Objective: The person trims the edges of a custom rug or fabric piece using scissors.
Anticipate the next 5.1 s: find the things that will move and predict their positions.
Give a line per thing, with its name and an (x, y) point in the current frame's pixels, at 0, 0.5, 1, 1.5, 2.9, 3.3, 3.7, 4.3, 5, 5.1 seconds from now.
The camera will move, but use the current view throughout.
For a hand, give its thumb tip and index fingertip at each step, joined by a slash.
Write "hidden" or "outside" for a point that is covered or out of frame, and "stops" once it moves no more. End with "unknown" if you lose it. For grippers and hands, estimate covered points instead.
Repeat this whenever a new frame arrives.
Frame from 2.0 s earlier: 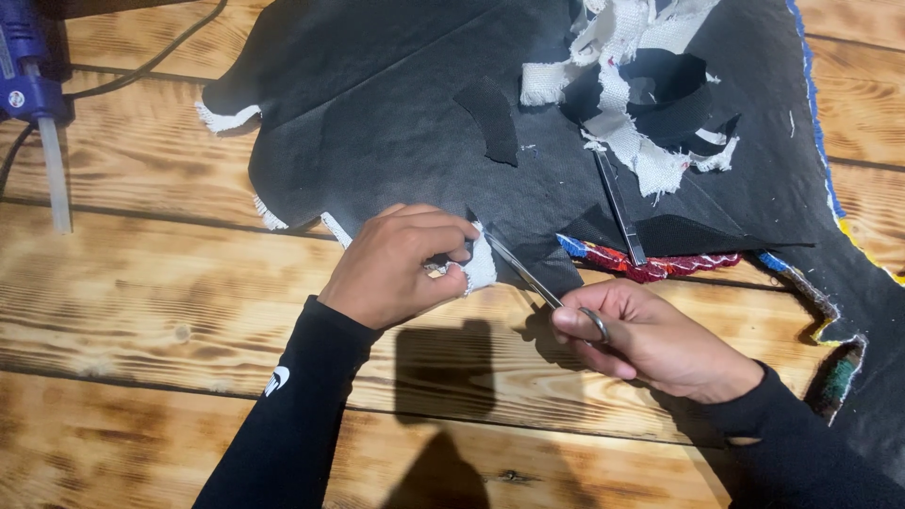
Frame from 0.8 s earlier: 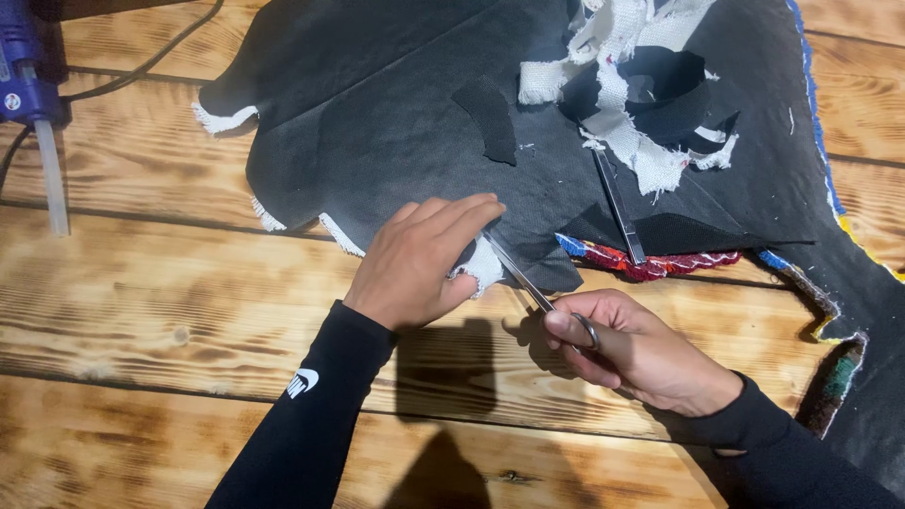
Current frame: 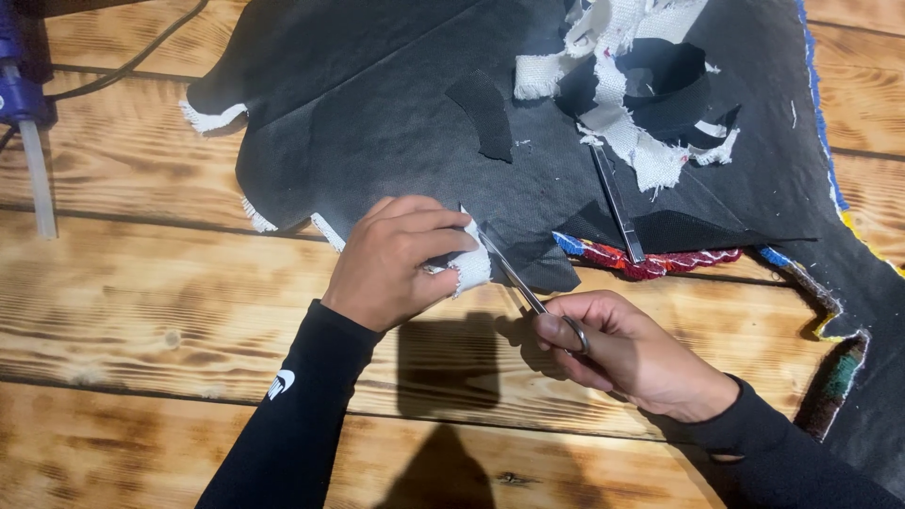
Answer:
small steel scissors: (523, 288) (510, 296) (510, 295) (507, 298) (506, 298) (508, 298) (506, 298) (499, 299) (508, 298) (508, 294)
left hand: (458, 268)/(469, 248) (456, 266)/(466, 250) (458, 271)/(466, 252) (460, 273)/(462, 249) (462, 269)/(457, 239) (454, 263)/(460, 227) stops
right hand: (549, 322)/(547, 356) (525, 337)/(530, 370) (528, 324)/(527, 363) (520, 339)/(517, 370) (518, 339)/(518, 369) (525, 329)/(522, 368) (524, 329)/(522, 367) (509, 334)/(498, 366) (521, 330)/(521, 367) (521, 319)/(521, 366)

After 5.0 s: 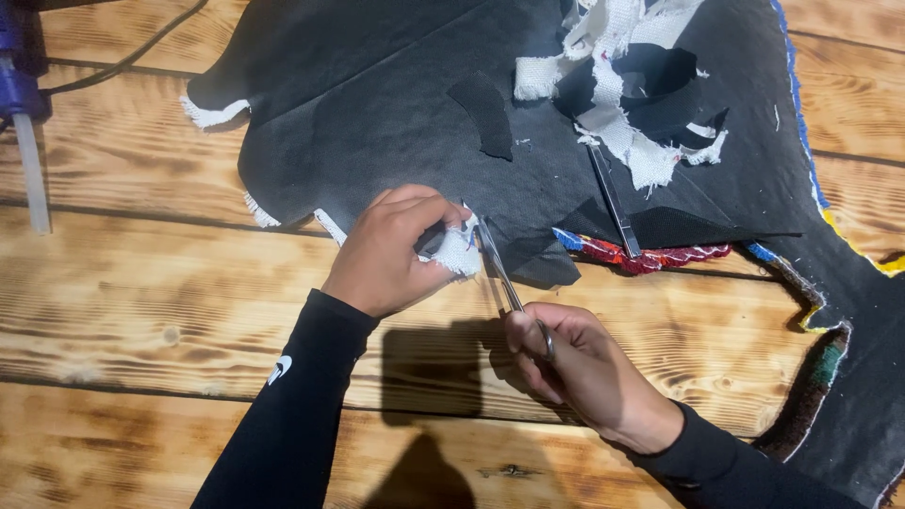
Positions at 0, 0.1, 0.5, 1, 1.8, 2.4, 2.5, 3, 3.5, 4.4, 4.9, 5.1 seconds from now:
small steel scissors: (509, 288) (510, 284) (515, 280) (509, 283) (521, 275) (521, 279) (521, 279) (523, 269) (524, 268) (531, 259) stops
left hand: (465, 259)/(460, 222) (465, 259)/(460, 222) (468, 257)/(453, 225) (465, 261)/(453, 228) (463, 261)/(448, 229) (466, 265)/(449, 234) (466, 266)/(449, 233) (462, 264)/(447, 232) (464, 265)/(447, 236) (461, 260)/(441, 233) (453, 255)/(440, 232) (446, 252)/(437, 226)
right hand: (524, 318)/(524, 356) (524, 308)/(523, 354) (528, 305)/(532, 346) (518, 317)/(522, 356) (536, 296)/(548, 341) (531, 308)/(549, 346) (528, 309)/(551, 347) (541, 294)/(551, 337) (537, 294)/(571, 332) (552, 279)/(579, 316) (551, 285)/(579, 316) (557, 282)/(584, 317)

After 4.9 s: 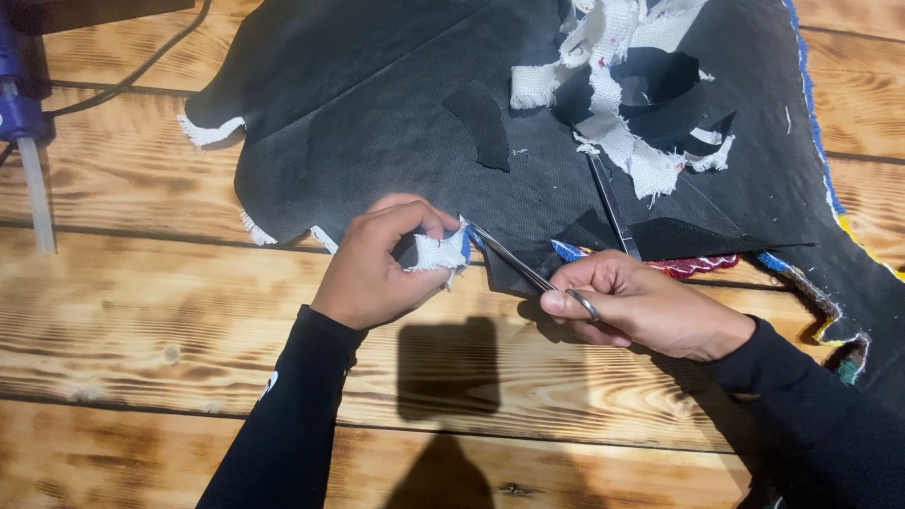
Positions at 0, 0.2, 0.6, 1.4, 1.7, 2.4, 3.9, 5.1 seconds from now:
small steel scissors: (530, 271) (535, 274) (534, 272) (526, 275) (524, 275) (528, 273) (522, 265) (522, 254)
left hand: (450, 268)/(438, 246) (443, 265)/(435, 239) (442, 265)/(434, 241) (449, 269)/(437, 246) (452, 272)/(438, 249) (443, 267)/(430, 245) (455, 285)/(443, 254) (451, 290)/(465, 236)
right hand: (549, 300)/(579, 332) (556, 297)/(584, 332) (554, 292)/(573, 331) (544, 307)/(570, 340) (541, 306)/(564, 335) (547, 302)/(576, 334) (539, 281)/(561, 318) (539, 267)/(560, 306)

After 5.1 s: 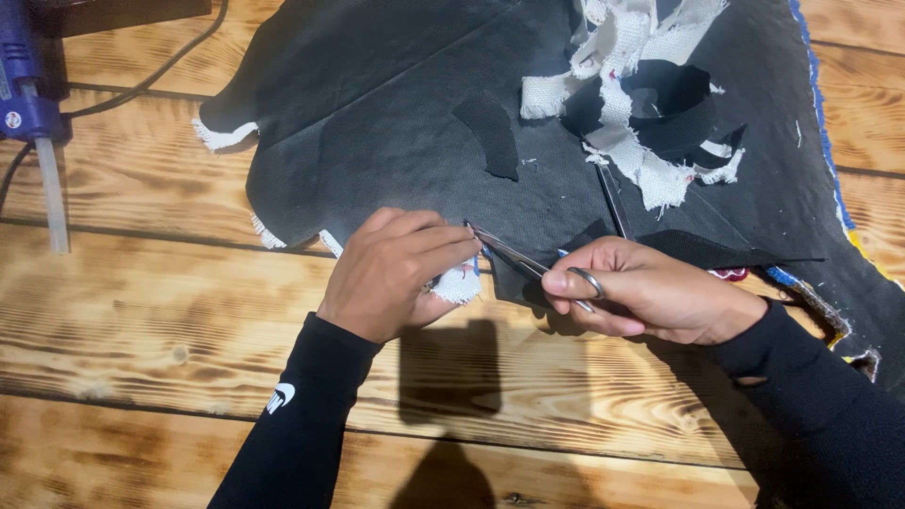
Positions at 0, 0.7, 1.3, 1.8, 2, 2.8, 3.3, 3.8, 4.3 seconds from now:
small steel scissors: (532, 264) (524, 246) (543, 270) (540, 268) (539, 271) (538, 271) (529, 279) stops
left hand: (460, 298)/(475, 245) (463, 291)/(465, 237) (462, 289)/(463, 244) (469, 288)/(458, 249) stops
right hand: (549, 278)/(570, 317) (538, 248)/(568, 290) (573, 285)/(594, 325) (565, 283)/(580, 322) (562, 287)/(576, 328) (556, 287)/(570, 328) (547, 309)/(565, 344) (538, 321)/(567, 348) (541, 314)/(567, 344)

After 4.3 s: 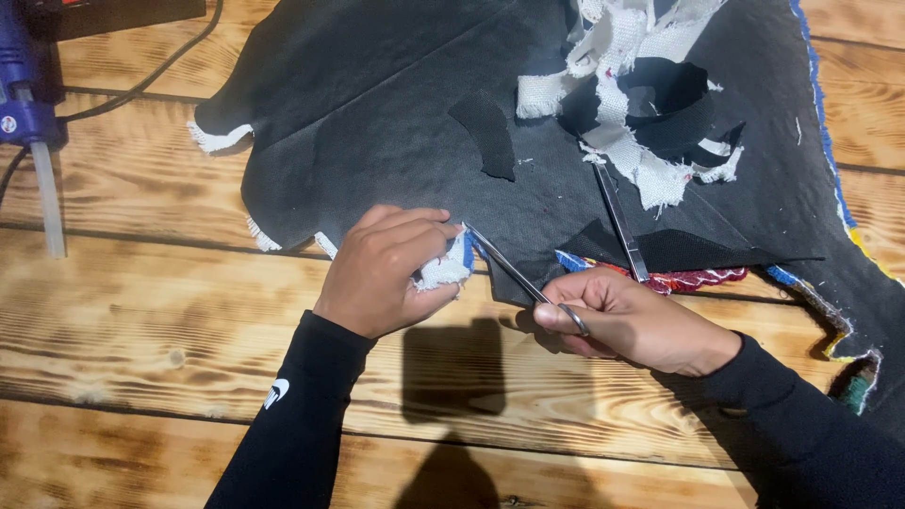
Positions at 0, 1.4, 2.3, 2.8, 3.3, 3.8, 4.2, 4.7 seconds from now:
small steel scissors: (525, 284) (523, 286) (518, 285) (520, 286) (537, 234) (524, 188) (521, 180) (521, 180)
left hand: (458, 281)/(452, 245) (460, 291)/(451, 253) (457, 286)/(446, 258) (446, 280)/(422, 275) (435, 275)/(418, 276) (428, 268)/(415, 272) stops
right hand: (540, 313)/(566, 343) (536, 310)/(566, 345) (533, 310)/(570, 349) (534, 313)/(557, 346) (540, 301)/(561, 320) (507, 251)/(515, 224) (461, 254)/(459, 224) (480, 259)/(479, 250)

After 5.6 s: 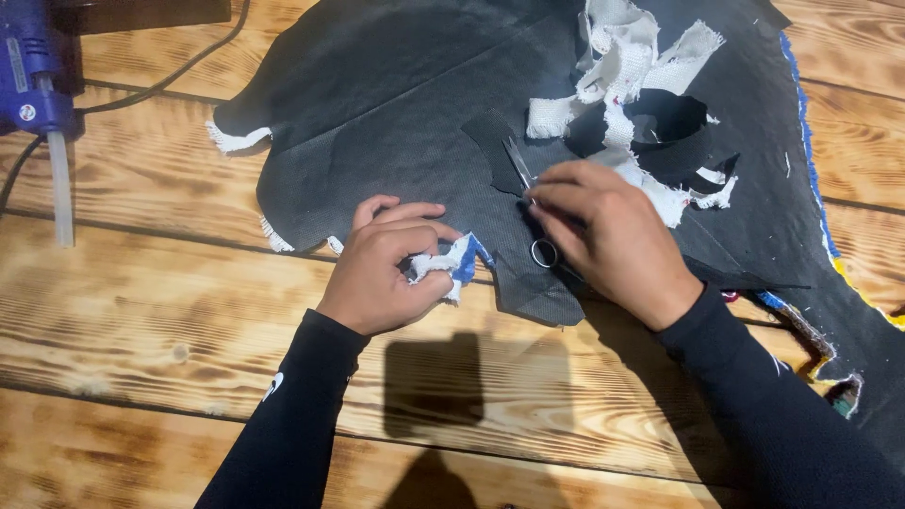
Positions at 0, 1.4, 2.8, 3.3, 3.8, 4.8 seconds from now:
small steel scissors: (527, 184) (527, 184) (532, 182) (547, 249) (507, 246) (488, 268)
left hand: (442, 271)/(423, 278) (454, 282)/(432, 279) (449, 281)/(458, 254) (441, 274)/(462, 252) (453, 269)/(452, 264) (459, 261)/(458, 256)
right hand: (534, 217)/(531, 195) (556, 203)/(561, 189) (553, 236)/(565, 217) (594, 302)/(585, 231) (575, 266)/(536, 214) (550, 290)/(527, 253)

